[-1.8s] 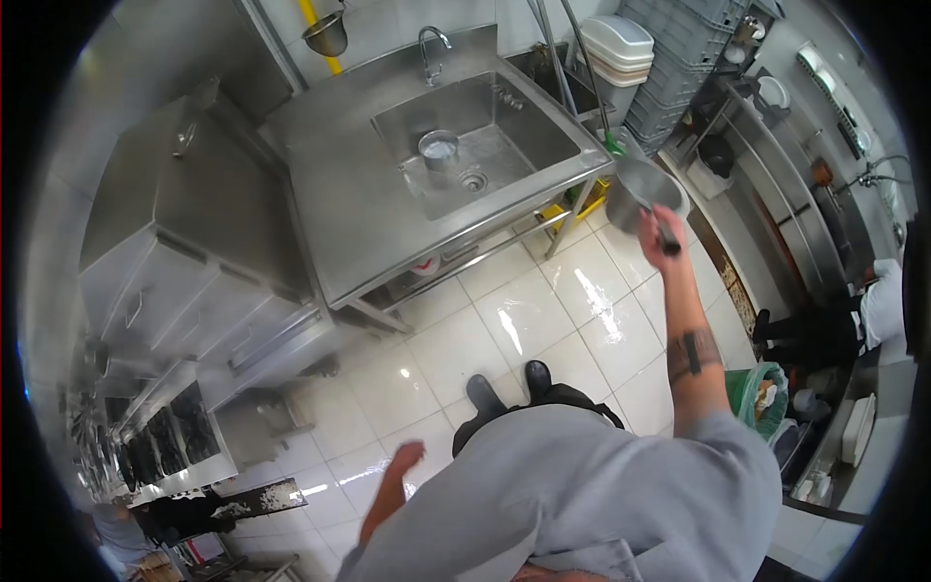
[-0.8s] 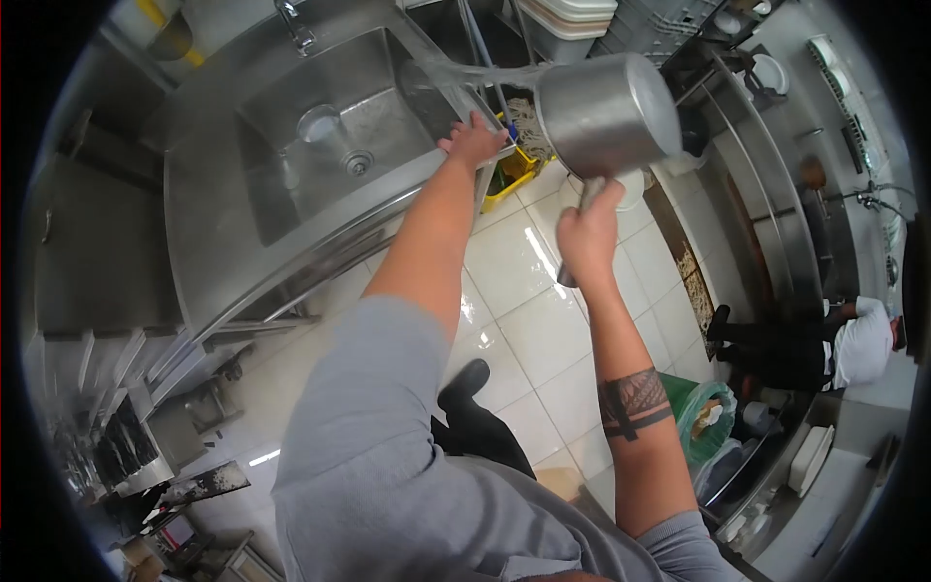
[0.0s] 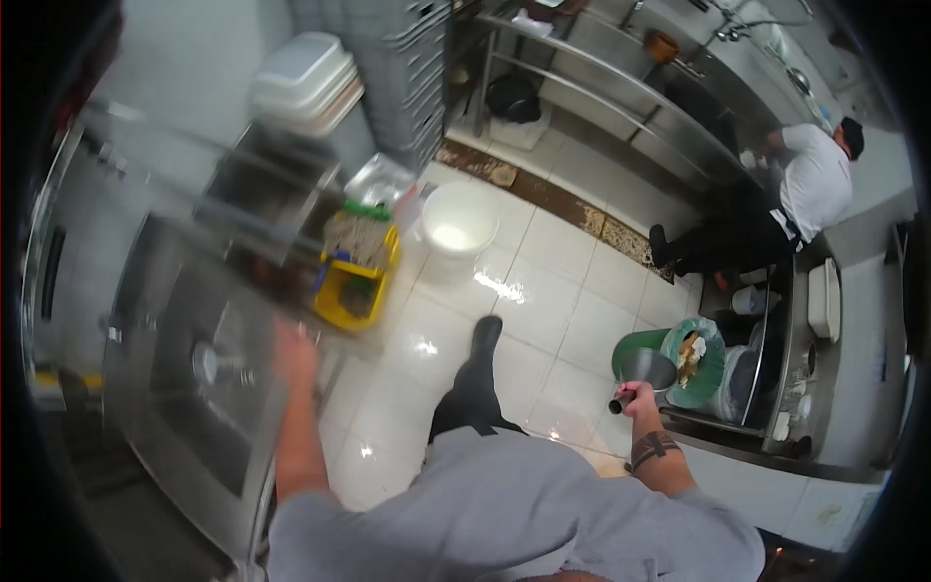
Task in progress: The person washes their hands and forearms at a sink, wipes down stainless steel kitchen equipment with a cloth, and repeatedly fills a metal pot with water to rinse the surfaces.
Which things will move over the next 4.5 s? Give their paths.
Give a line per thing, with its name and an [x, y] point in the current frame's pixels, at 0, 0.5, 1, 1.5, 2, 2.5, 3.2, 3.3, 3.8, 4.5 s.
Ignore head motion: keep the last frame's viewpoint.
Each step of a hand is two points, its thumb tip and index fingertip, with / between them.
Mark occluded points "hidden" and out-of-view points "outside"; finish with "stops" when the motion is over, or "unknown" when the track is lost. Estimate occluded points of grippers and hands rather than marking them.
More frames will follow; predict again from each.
long-handled metal pot: [650, 372] [654, 122] [638, 37] [598, 35] [595, 56] [611, 51] [595, 74] [598, 68] [612, 18] [435, 132]
left hand: [302, 329]/[277, 318] [294, 318]/[277, 312] [561, 90]/[557, 87] [595, 53]/[587, 51] [585, 70]/[578, 72] [612, 69]/[605, 75] [575, 37]/[574, 34] [566, 67]/[563, 65] [602, 333]/[598, 341] [562, 407]/[552, 412]
right hand: [629, 385]/[630, 384] [648, 147]/[646, 152] [627, 46]/[626, 47] [618, 68]/[614, 75] [598, 41]/[596, 48] [605, 60]/[604, 62] [598, 80]/[603, 81] [601, 73]/[606, 74] [612, 23]/[620, 26] [436, 125]/[449, 116]

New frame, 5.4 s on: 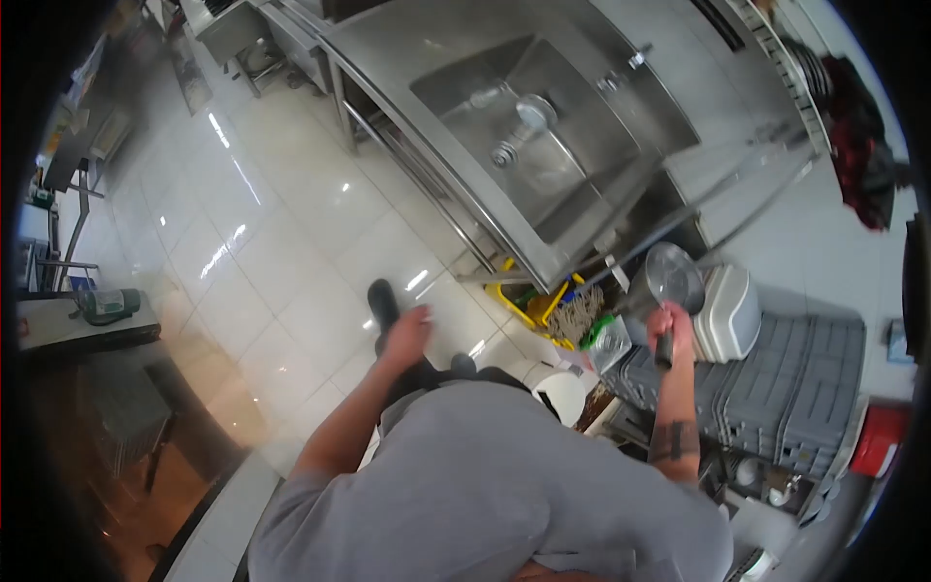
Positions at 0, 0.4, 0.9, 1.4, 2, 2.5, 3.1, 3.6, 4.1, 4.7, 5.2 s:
long-handled metal pot: [665, 284] [528, 182] [386, 83] [359, 165] [313, 234] [253, 215] [282, 424] [382, 274] [222, 211] [258, 115] outside
left hand: [432, 327]/[428, 310] [437, 135]/[436, 153] [345, 56]/[346, 71] [345, 163]/[355, 149] [195, 240]/[198, 234] [153, 331]/[151, 332] [143, 305]/[146, 303] [135, 309]/[138, 307] [159, 301]/[162, 293] [254, 145]/[261, 126] [454, 8]/outside
right hand: [666, 300]/[670, 313] [531, 219]/[540, 234] [386, 110]/[387, 116] [368, 177]/[365, 193] [316, 241]/[319, 251] [259, 226]/[254, 240] [289, 417]/[285, 422] [375, 281]/[369, 286] [224, 235]/[221, 241] [241, 151]/[240, 160] [436, 26]/[460, 21]

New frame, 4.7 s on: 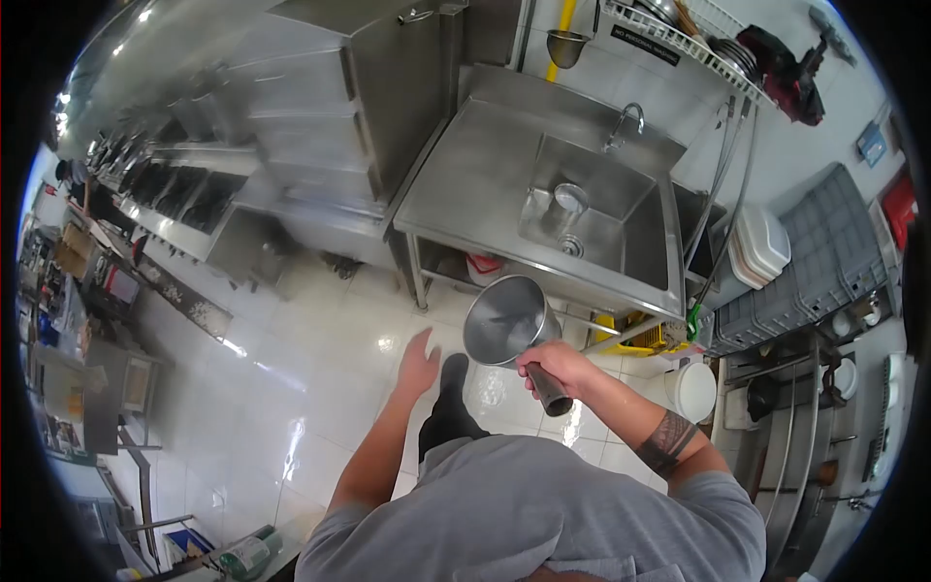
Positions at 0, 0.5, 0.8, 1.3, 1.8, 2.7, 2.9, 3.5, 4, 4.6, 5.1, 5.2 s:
long-handled metal pot: [511, 322] [548, 131] [628, 199] [680, 327] [682, 417] [778, 374] [805, 397] [835, 439] [798, 458] [832, 431] [843, 387] [840, 375]
left hand: [437, 349]/[429, 329] [490, 147]/[479, 133] [545, 141]/[538, 129] [559, 185]/[560, 186] [569, 237]/[565, 239] [645, 237]/[638, 249] [672, 239]/[657, 242] [758, 312]/[752, 305] [785, 393]/[776, 399] [759, 423]/[749, 424] [649, 511]/[643, 514] [642, 501]/[635, 505]
right hand: [520, 357]/[522, 364] [539, 179]/[552, 168] [596, 235]/[610, 228] [640, 347]/[650, 349] [665, 423]/[664, 424] [769, 383]/[767, 385] [797, 408]/[795, 411] [827, 442]/[826, 443] [799, 454]/[794, 457] [830, 437]/[829, 438] [848, 396]/[847, 398] [845, 386]/[843, 388]

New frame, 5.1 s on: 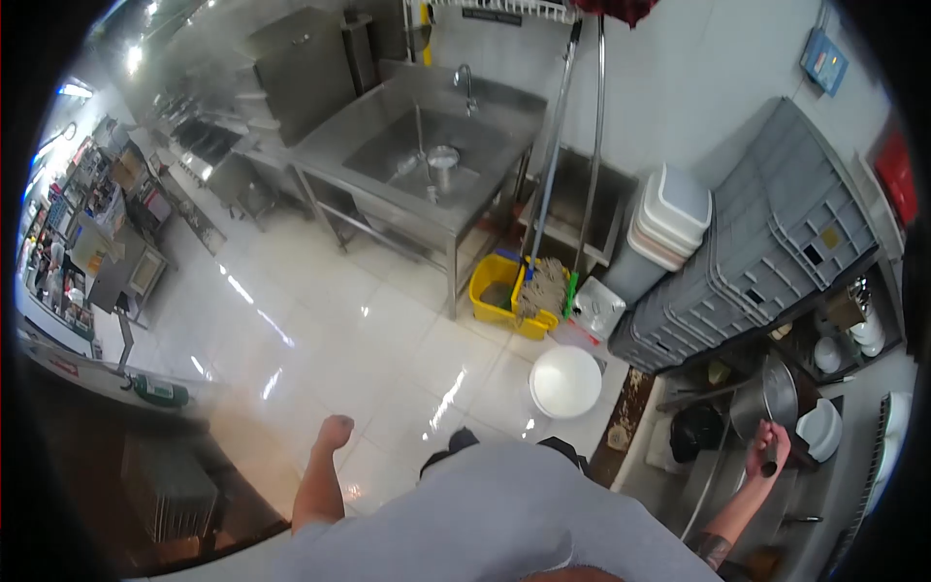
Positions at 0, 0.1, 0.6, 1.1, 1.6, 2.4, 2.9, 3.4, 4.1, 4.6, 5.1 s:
long-handled metal pot: [765, 403] [737, 364] [529, 198] [459, 113] [446, 44] [454, 72] [445, 83] [453, 227] [529, 132] [399, 202] [323, 455]
left hand: [351, 419]/[352, 426] [341, 397]/[341, 402] [416, 243]/[420, 241] [425, 145]/[425, 156] [461, 61]/[466, 70] [466, 76]/[473, 78] [446, 111]/[447, 111] [303, 191]/[298, 193] [257, 246]/[257, 250] [230, 325]/[231, 328] [222, 331]/[221, 335]
right hand: [776, 423]/[772, 426] [753, 390]/[746, 391] [549, 224]/[546, 230] [471, 131]/[475, 136] [450, 53]/[451, 57] [453, 77]/[452, 80] [442, 96]/[439, 101] [439, 248]/[436, 252] [540, 121]/[540, 124] [404, 207]/[405, 210] [332, 452]/[329, 452]

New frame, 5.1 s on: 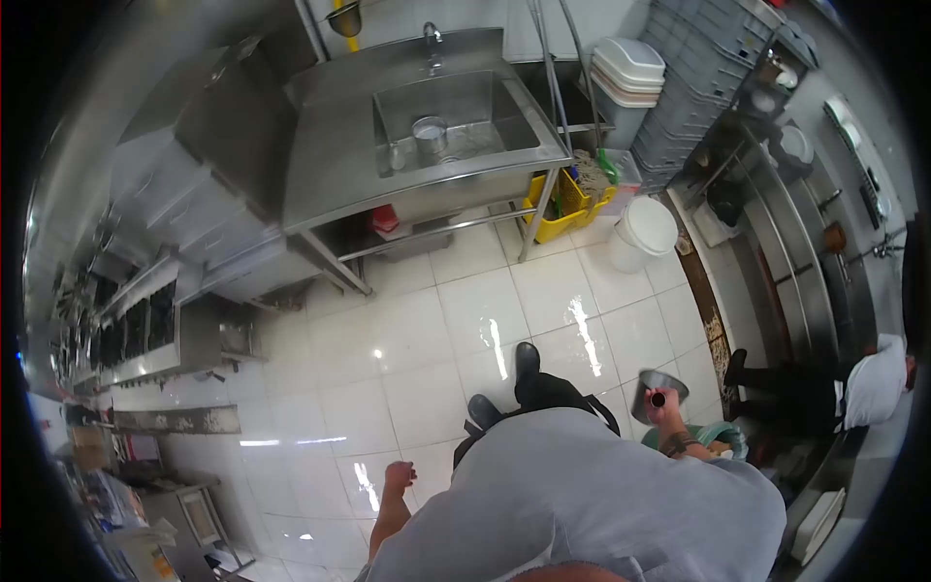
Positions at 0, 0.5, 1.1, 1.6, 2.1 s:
long-handled metal pot: [658, 396] [740, 170] [680, 300] [619, 306] outside
left hand: [413, 463]/[414, 467] [388, 414]/[389, 417] [429, 503]/[425, 510] [364, 398]/[369, 405] [386, 381]/[383, 379]
right hand: [660, 385]/[661, 387] [710, 193]/[714, 200] [657, 320]/[659, 321] [603, 324]/[605, 323] outside

